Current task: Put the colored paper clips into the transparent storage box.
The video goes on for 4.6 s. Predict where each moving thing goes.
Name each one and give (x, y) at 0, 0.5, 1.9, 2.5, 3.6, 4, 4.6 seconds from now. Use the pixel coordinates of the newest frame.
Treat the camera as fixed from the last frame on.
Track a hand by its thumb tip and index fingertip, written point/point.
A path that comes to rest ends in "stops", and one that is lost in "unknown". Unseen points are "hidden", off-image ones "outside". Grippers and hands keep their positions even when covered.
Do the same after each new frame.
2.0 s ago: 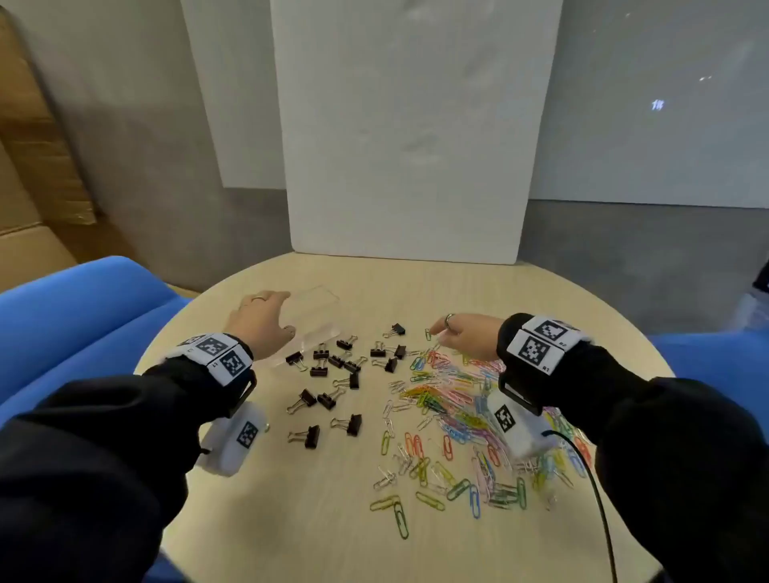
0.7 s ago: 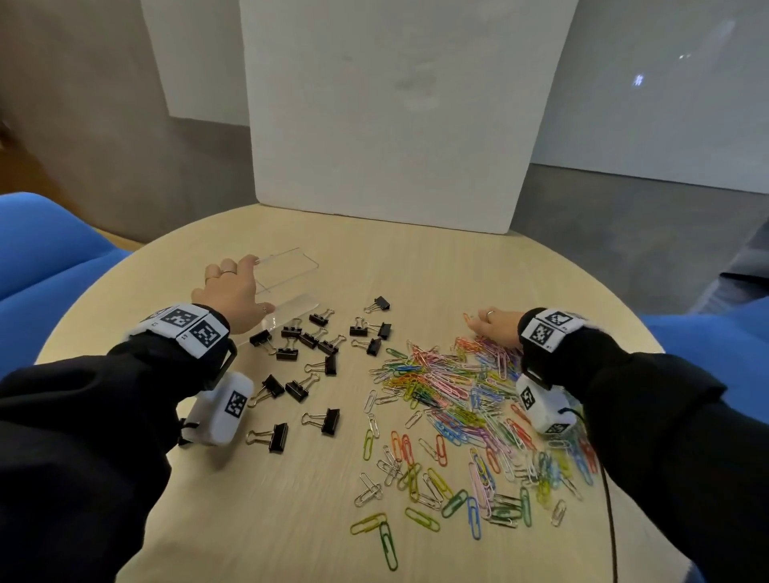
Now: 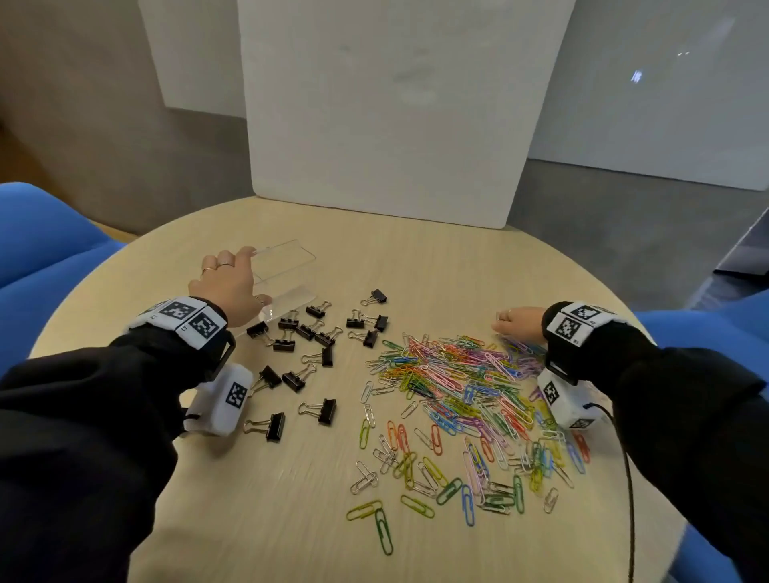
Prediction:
transparent storage box: (278, 281) (278, 281) (278, 281) (278, 281) (329, 289) (339, 300) (336, 289)
small bunch of mostly pink paper clips: hidden hidden (449, 355) (467, 319) (358, 227) (372, 284) (359, 310)
left hand: (269, 294)/(249, 248) (269, 297)/(249, 249) (269, 296)/(249, 248) (269, 296)/(249, 249) (330, 300)/(335, 235) (337, 309)/(340, 244) (333, 301)/(323, 240)
right hand: (493, 322)/(501, 326) (534, 312)/(536, 324) (439, 362)/(446, 340) (454, 322)/(454, 313) (341, 217)/(338, 192) (349, 277)/(339, 257) (405, 263)/(407, 282)

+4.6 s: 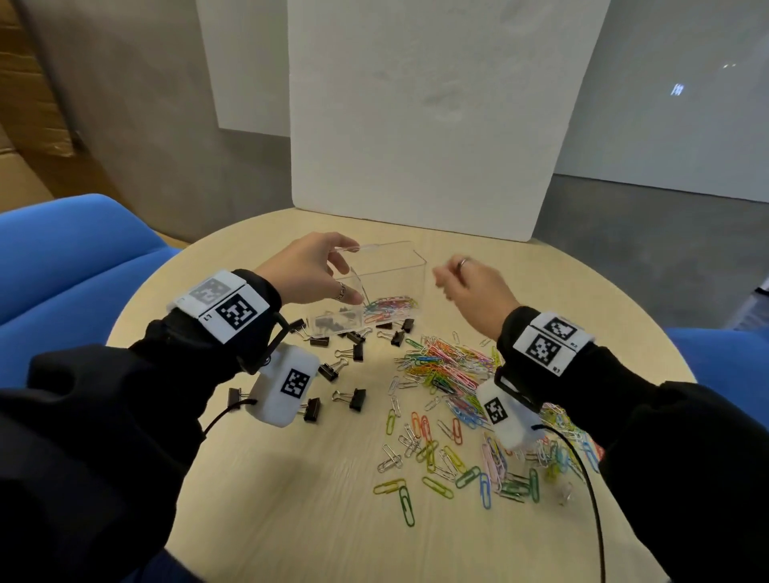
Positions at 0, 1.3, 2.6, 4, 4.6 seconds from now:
transparent storage box: (370, 288) (382, 299) (422, 322) (397, 332) (398, 335)
pile of colored paper clips: (463, 399) (473, 425) (498, 407) (483, 416) (483, 416)
small bunch of mostly pink paper clips: (390, 308) (402, 318) (441, 338) (419, 349) (424, 355)
small bunch of colored paper clips: hidden hidden hidden (496, 315) (421, 294)
left hand: (368, 298)/(360, 245) (381, 308)/(373, 255) (423, 331)/(413, 282) (400, 339)/(395, 288) (404, 336)/(401, 289)
right hand: (433, 267)/(435, 284) (423, 393)/(420, 385) (511, 340)/(501, 326) (479, 315)/(473, 307) (412, 301)/(401, 290)

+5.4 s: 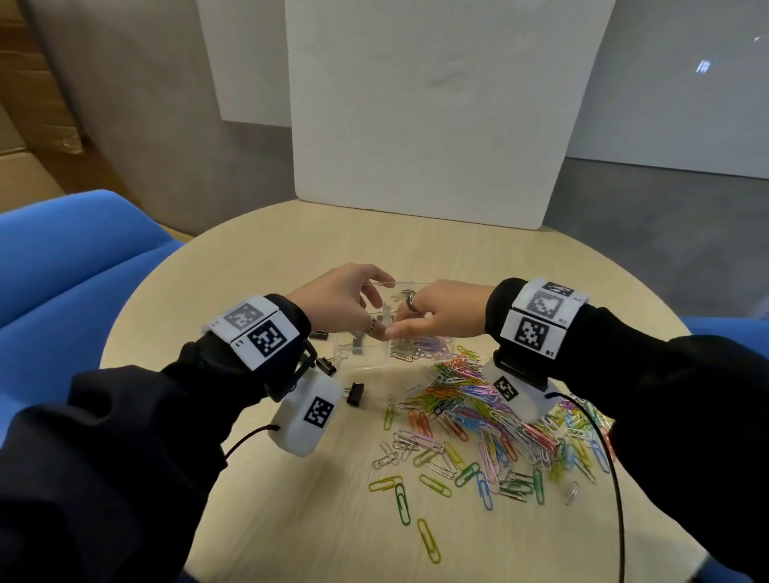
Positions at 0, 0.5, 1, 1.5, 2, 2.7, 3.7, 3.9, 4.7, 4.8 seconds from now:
transparent storage box: (390, 325) (388, 323) (391, 319) (378, 313) (356, 335) (356, 334) (335, 316) (347, 320) (384, 335) (394, 339)
pile of colored paper clips: (481, 415) (481, 415) (481, 415) (481, 415) (497, 425) (491, 401) (490, 435) (490, 442) (495, 429) (491, 423)
left hand: (392, 334)/(396, 281) (394, 332)/(394, 279) (394, 329)/(395, 274) (379, 324)/(374, 268) (354, 344)/(346, 285) (355, 350)/(345, 284) (333, 326)/(315, 268) (347, 332)/(329, 273) (390, 346)/(368, 290) (400, 349)/(378, 292)
right hand: (384, 332)/(406, 337) (400, 334)/(424, 324) (398, 318)/(418, 314) (424, 274)/(413, 276) outside/(371, 507) (435, 464)/(406, 406) (360, 419)/(339, 395) (413, 400)/(397, 364) (472, 378)/(453, 376) (479, 359)/(461, 346)

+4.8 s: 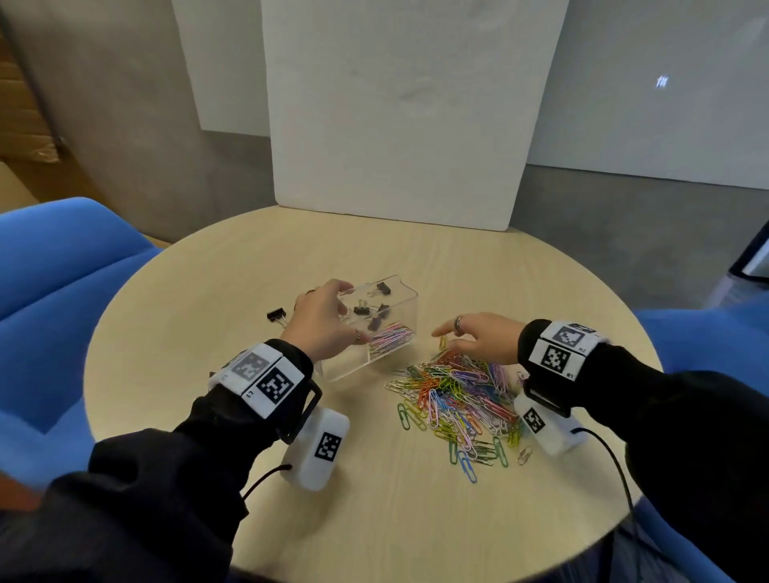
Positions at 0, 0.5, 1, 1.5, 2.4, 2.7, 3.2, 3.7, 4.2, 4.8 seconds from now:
bunch of orange and multicolored paper clips: hidden hidden (450, 348) (432, 263) (400, 336) hidden hidden hidden hidden hidden
left hand: (372, 334)/(353, 285) (388, 334)/(371, 288) (383, 339)/(379, 290) (380, 340)/(375, 290) (378, 341)/(375, 289) (378, 341)/(375, 289) (377, 341)/(376, 290) (379, 339)/(376, 288) stops
right hand: (445, 343)/(431, 334) (443, 388)/(434, 356) (443, 362)/(440, 348) (419, 272)/(415, 261) (391, 305)/(385, 294) (401, 348)/(398, 324) (408, 332)/(395, 335) (395, 339)/(391, 328) (398, 338)/(387, 325) (530, 339)/(544, 327)

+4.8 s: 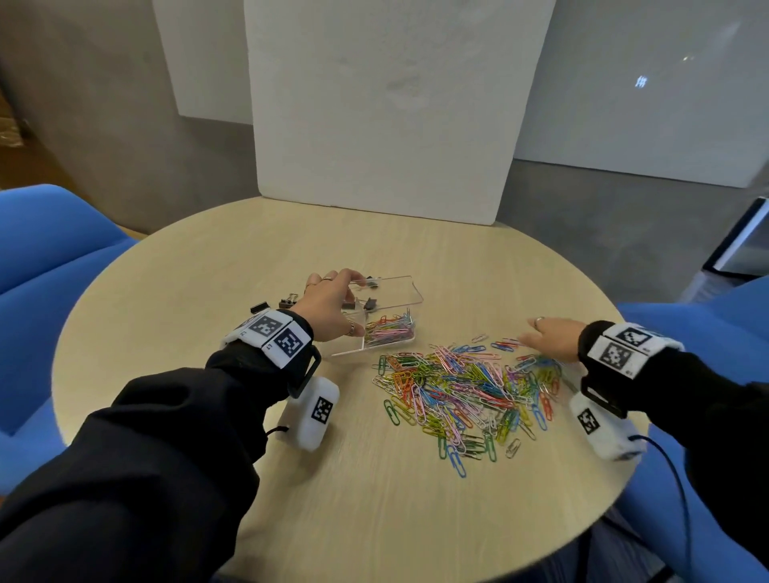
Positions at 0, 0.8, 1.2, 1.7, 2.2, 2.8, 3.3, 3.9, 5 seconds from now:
pile of colored paper clips: (459, 392) (458, 392) (454, 389) (447, 396) stops
bunch of pink and blue paper clips: hidden hidden hidden (433, 363) (434, 335) (387, 284) (390, 322) hidden hidden
right hand: (518, 333)/(531, 321) (489, 338)/(490, 344) (471, 328)/(473, 331) (431, 378)/(429, 355) (436, 345)/(430, 331) (395, 287)/(388, 277) (378, 296)/(384, 296) (399, 321)/(388, 320) (393, 321)/(376, 328)

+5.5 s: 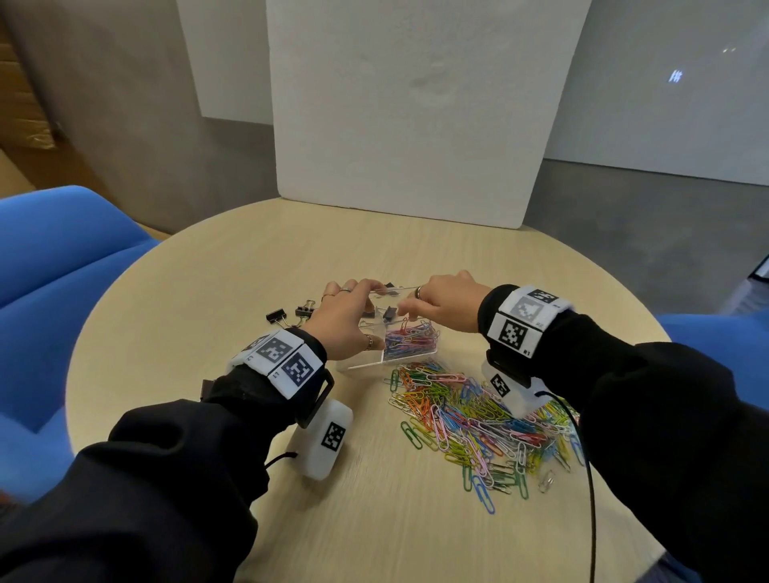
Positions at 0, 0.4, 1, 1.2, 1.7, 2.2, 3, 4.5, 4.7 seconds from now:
right hand: (397, 302)/(405, 317) (400, 315)/(395, 315) (392, 311)/(392, 312) (392, 300)/(407, 327) (379, 313)/(403, 329) (415, 303)/(412, 301) (402, 299)/(395, 304) (386, 284)/(400, 315) (411, 296)/(427, 332)

